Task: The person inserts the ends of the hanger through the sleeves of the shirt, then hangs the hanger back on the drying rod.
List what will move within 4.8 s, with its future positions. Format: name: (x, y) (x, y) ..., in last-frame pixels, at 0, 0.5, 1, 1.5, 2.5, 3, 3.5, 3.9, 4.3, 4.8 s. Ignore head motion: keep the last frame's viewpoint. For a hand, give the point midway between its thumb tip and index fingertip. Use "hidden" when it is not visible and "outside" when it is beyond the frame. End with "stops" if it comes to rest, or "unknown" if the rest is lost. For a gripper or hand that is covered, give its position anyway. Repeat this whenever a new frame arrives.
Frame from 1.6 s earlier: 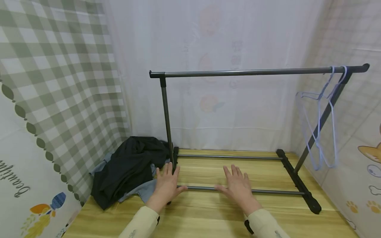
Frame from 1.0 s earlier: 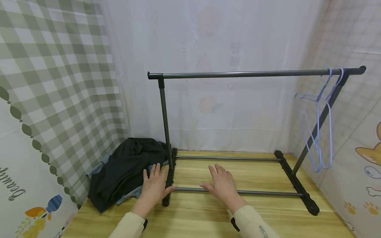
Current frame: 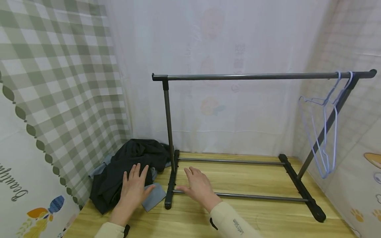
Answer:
black shirt: (129, 165) (129, 165) (129, 165) (129, 165) (135, 165) (134, 166) (131, 168) (130, 168) (130, 168) (135, 175)
left hand: (154, 177) (143, 174) (132, 174) (127, 175) (122, 177) (123, 175) (119, 177) (122, 183) (119, 184) (127, 162)
right hand: (184, 179) (174, 178) (162, 172) unknown

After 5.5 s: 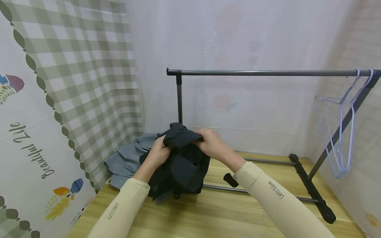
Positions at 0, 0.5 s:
black shirt: (180, 163) (212, 156)
left hand: (179, 142) (214, 131)
right hand: (195, 142) (230, 122)

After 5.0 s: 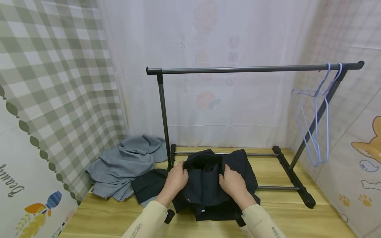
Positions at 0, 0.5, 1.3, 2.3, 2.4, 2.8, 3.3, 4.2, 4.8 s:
light blue wire hanger: (307, 119) (307, 119) (307, 119) (307, 119) (307, 119) (307, 119) (307, 118) (288, 117) (255, 144)
right hand: (228, 172) (226, 174) (238, 163) (302, 115) (309, 111) (322, 110) (323, 113) (302, 111) (272, 146)

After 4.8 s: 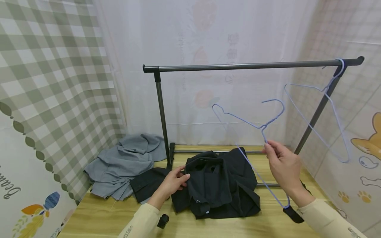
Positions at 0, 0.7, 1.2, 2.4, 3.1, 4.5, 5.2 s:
light blue wire hanger: (255, 142) (240, 164) (244, 174) (240, 173) (232, 173) (224, 171) (225, 169)
left hand: (191, 172) (192, 172) (192, 170) (189, 166) (201, 167) (204, 177) (177, 170)
right hand: (271, 144) (257, 160) (264, 167) (257, 167) (246, 165) (236, 163) (239, 161)

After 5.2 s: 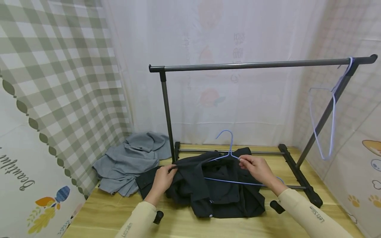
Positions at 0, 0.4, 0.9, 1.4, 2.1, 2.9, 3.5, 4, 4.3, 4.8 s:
black shirt: (210, 185) (209, 185) (208, 185) (207, 182) (202, 181) (203, 187) stops
light blue wire hanger: (229, 169) (226, 169) (216, 170) (224, 163) (225, 162) (218, 165) (212, 168) (212, 168) (212, 168) (209, 168)
left hand: (181, 168) (185, 171) (189, 169) (177, 165) (169, 154) (193, 160) (205, 159) (207, 158) (208, 160) (206, 163)
right hand: (244, 161) (240, 160) (230, 162) (238, 156) (239, 156) (231, 159) (224, 162) (224, 162) (223, 162) (221, 161)

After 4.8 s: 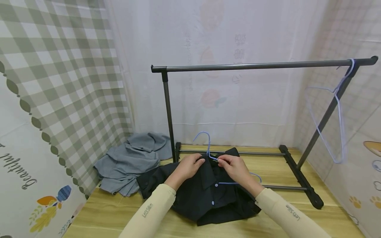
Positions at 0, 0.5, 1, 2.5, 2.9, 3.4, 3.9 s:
black shirt: (202, 188) (203, 188) (203, 189) (205, 181) (203, 177) stops
light blue wire hanger: (210, 169) (210, 169) (210, 170) (229, 165) (233, 163) (236, 163) (236, 163)
left hand: (207, 163) (206, 165) (207, 166) (147, 173) (130, 162) (127, 156) (111, 162)
right hand: (222, 161) (213, 159) (212, 164) (235, 152) (239, 150) (243, 150) (243, 152)

